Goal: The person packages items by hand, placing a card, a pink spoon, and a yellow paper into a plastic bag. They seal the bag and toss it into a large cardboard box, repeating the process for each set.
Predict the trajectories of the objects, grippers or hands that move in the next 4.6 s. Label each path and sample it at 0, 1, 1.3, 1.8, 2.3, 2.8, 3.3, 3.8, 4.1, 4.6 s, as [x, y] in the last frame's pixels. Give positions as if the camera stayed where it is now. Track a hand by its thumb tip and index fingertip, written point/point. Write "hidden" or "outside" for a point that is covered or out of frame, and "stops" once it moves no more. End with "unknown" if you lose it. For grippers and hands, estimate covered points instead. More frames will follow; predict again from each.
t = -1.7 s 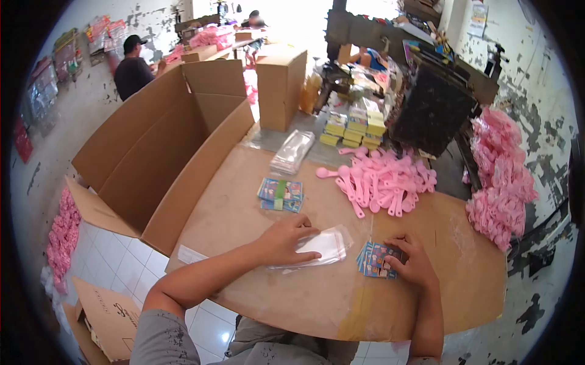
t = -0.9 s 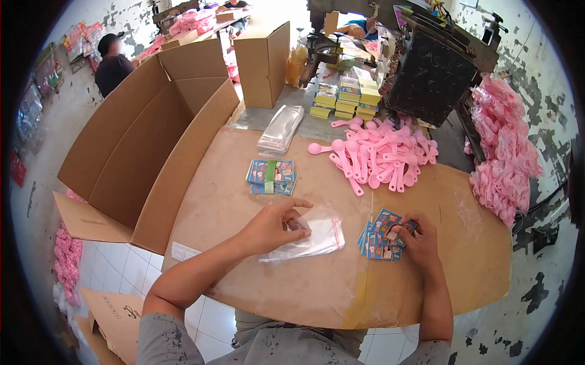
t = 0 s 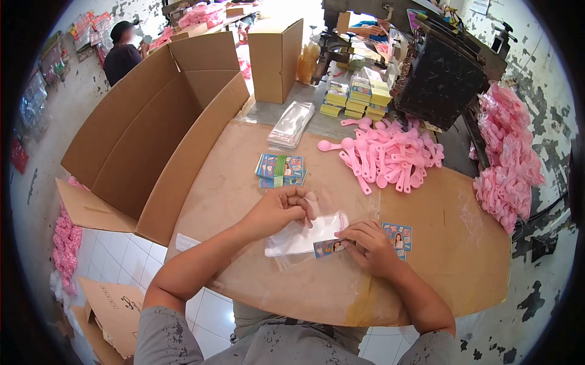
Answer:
clear plastic bag: [306, 224] [307, 244] [313, 248] [307, 250] [307, 253] [316, 245] [312, 248] [313, 265] [346, 271] [337, 273]
blue picture card with yellow back: [331, 246] [345, 236] [335, 240] [311, 250] [310, 252] [317, 246] [311, 251] [311, 271] [319, 273] [336, 278]
pink plastic spoon: hidden hidden hidden hidden hidden [374, 200] [352, 228] [307, 266] [347, 278] [337, 285]
pink plastic spoon: [332, 145] [332, 145] [332, 145] [332, 145] [353, 185] stops
left hand: [305, 211]/[314, 204] [323, 235]/[324, 234] [327, 240]/[325, 239] [324, 238]/[324, 235] [322, 238]/[322, 237] [326, 231]/[328, 230] [326, 231]/[332, 231] [331, 252]/[342, 250] [332, 257]/[345, 234] [329, 251]/[344, 235]
right hand: [348, 240]/[342, 232] [359, 231]/[364, 216] [351, 234]/[352, 219] [348, 162]/[350, 140] [365, 197]/[362, 185] [394, 194]/[394, 181] [385, 227]/[387, 229] [353, 248]/[343, 228] [353, 274]/[345, 272] [361, 240]/[360, 229]

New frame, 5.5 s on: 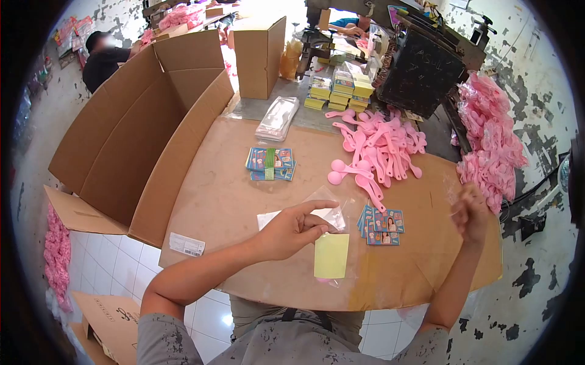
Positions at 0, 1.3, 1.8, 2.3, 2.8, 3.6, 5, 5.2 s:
clear plastic bag: [331, 254] [336, 240] [338, 239] [338, 227] hidden hidden hidden hidden
blue picture card with yellow back: [331, 255] [336, 241] [338, 238] [338, 226] hidden hidden hidden hidden
pink plastic spoon: [324, 277] [330, 262] [331, 260] [337, 250] hidden hidden hidden hidden
clear plastic bag: hidden hidden hidden hidden [302, 224] [311, 223] [316, 249] [311, 247]
blue picture card with yellow back: [386, 226] [386, 226] [386, 226] [386, 226] [386, 226] [374, 217] [342, 234] [340, 227]
left hand: [324, 228]/[338, 204] [322, 222]/[329, 217] [323, 221]/[330, 214] [325, 218]/[330, 197] [280, 163]/[284, 156] [310, 211]/[311, 203] [328, 237]/[333, 215] [326, 229]/[329, 212]
right hand: [465, 200]/[462, 195] [354, 222]/[350, 216] [355, 223]/[349, 215] [352, 228]/[348, 207] [388, 215]/[387, 199] [380, 217]/[378, 208] [353, 225]/[353, 213] [344, 238]/[343, 221]

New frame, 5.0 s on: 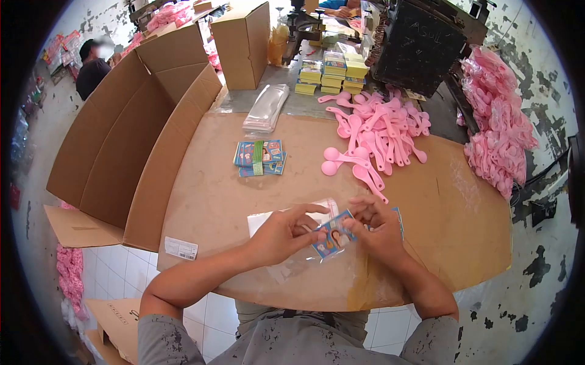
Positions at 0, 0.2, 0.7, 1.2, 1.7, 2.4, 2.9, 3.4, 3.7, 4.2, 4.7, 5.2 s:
clear plastic bag: [306, 251] [300, 249] [297, 251] [311, 242] [307, 238] [305, 232] [306, 246] [308, 257] [303, 264] [319, 242] [302, 265] [303, 256]
blue picture card with yellow back: [334, 235] [331, 226] [324, 227] [310, 243] [308, 236] [302, 232] [306, 247] [299, 264] [294, 271] [298, 274] [303, 276] [305, 264]
pink plastic spoon: [368, 182] [368, 182] [368, 182] [368, 182] [368, 183] [356, 197] [341, 231] [326, 244] [308, 258] [320, 242] [306, 253] [309, 244]
left hand: [320, 236]/[326, 211] [317, 228]/[321, 208] [318, 226]/[321, 204] [320, 232]/[326, 215] [318, 228]/[323, 206] [314, 220]/[320, 205] [319, 237]/[327, 223] [323, 241]/[335, 228] [316, 247]/[335, 230] [316, 255]/[331, 214] [307, 239]/[320, 203] [309, 230]/[322, 202]
right hand: [348, 222]/[347, 208] [338, 236]/[336, 218] [334, 235]/[336, 212] [337, 238]/[334, 224] [376, 193]/[380, 187] [371, 203]/[367, 195] [354, 217]/[344, 206] [340, 230]/[322, 195] [357, 234]/[334, 211] [348, 227]/[342, 213] [327, 218]/[323, 207] [389, 189]/[391, 186]

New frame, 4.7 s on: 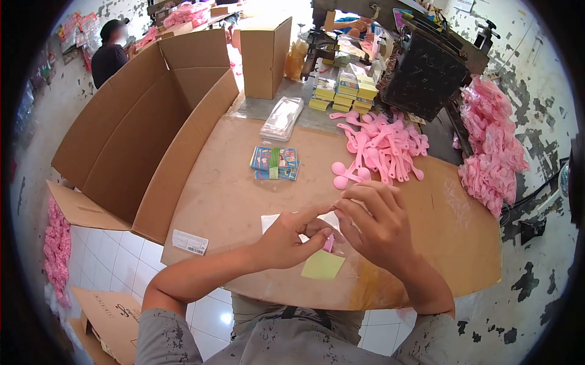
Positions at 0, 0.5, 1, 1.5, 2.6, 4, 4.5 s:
clear plastic bag: [324, 254] [321, 250] [333, 239] [334, 231] [334, 230] [337, 230] [339, 226]
blue picture card with yellow back: [323, 266] [320, 258] [331, 245] [334, 238] [332, 239] [337, 234] [339, 232]
pink plastic spoon: [328, 244] [326, 239] [332, 223] [330, 215] [335, 215] [334, 212] [337, 206]
left hand: [324, 235]/[337, 204] [324, 228]/[337, 205] [328, 210]/[336, 190] [324, 206]/[333, 198] [325, 218]/[333, 209] [322, 219]/[329, 204] [325, 220]/[328, 211]
right hand: [345, 215]/[345, 205] [396, 195]/[398, 193] [476, 206]/[478, 192] [346, 219]/[341, 207] [353, 218]/[349, 213] [346, 227]/[342, 201] [354, 222]/[353, 197]

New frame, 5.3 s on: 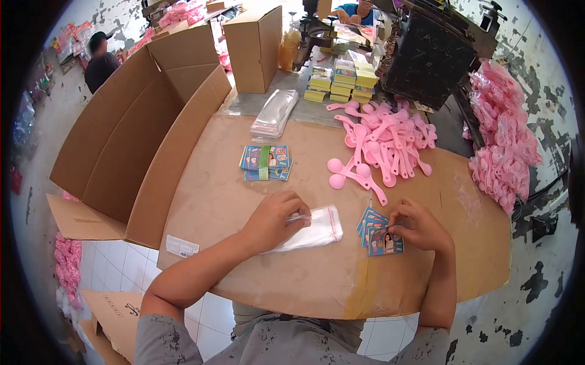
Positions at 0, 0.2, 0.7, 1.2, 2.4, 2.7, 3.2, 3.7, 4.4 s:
clear plastic bag: [309, 230] [308, 230] [301, 216] [299, 241] [305, 243] [308, 252] [319, 263] [326, 248] [310, 263]
blue picture card with yellow back: [386, 241] [375, 233] [344, 230] [346, 227] [306, 244] [307, 255] [321, 269] [315, 269] [307, 269]
pink plastic spoon: [372, 183] [372, 183] [372, 183] [372, 183] [357, 218] [340, 233] [313, 267] [325, 251] [326, 253]
left hand: [306, 224]/[309, 211] [303, 219]/[307, 209] [305, 209]/[305, 194] [318, 231]/[322, 206] [318, 233]/[324, 214] [322, 239]/[328, 226] [321, 254]/[339, 229] [319, 253]/[331, 224] [319, 253]/[331, 224]
right hand: [392, 231]/[394, 223] [387, 231]/[387, 222] [355, 237]/[349, 223] [361, 225]/[357, 210] [382, 208]/[376, 206] [357, 220]/[357, 189] [342, 259]/[339, 255] [341, 241]/[337, 228] [345, 204]/[349, 195]

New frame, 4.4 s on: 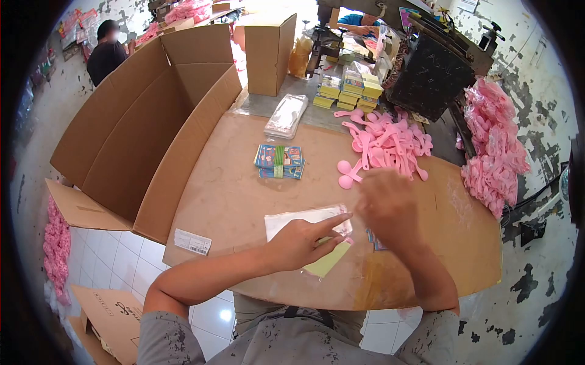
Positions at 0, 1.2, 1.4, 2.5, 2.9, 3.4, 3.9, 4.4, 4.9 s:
clear plastic bag: [329, 253] [332, 248] [331, 235] [337, 234] [341, 233] [341, 232] [339, 235] [339, 228] [295, 151]
blue picture card with yellow back: [326, 258] [330, 250] [329, 238] [336, 236] [340, 234] [341, 232] [339, 233] [339, 227] [288, 148]
pink plastic spoon: [347, 241] [351, 234] [345, 218] [341, 256] [346, 256] [344, 252] [343, 256] [341, 251] [321, 164]
left hand: [337, 243]/[348, 216] [339, 233]/[346, 214] [333, 219]/[338, 215] [333, 220]/[336, 213] [330, 216]/[333, 211] [328, 215]/[334, 209] [330, 214]/[332, 212] [330, 211]/[333, 204] [287, 164]/[286, 155]
right hand: [363, 198]/[368, 190] [448, 206]/[447, 202] [465, 201]/[469, 189] [352, 219]/[348, 212] [356, 218]/[352, 212] [361, 219]/[357, 214] [358, 221]/[353, 216] [357, 226]/[350, 209] [377, 213]/[374, 202]

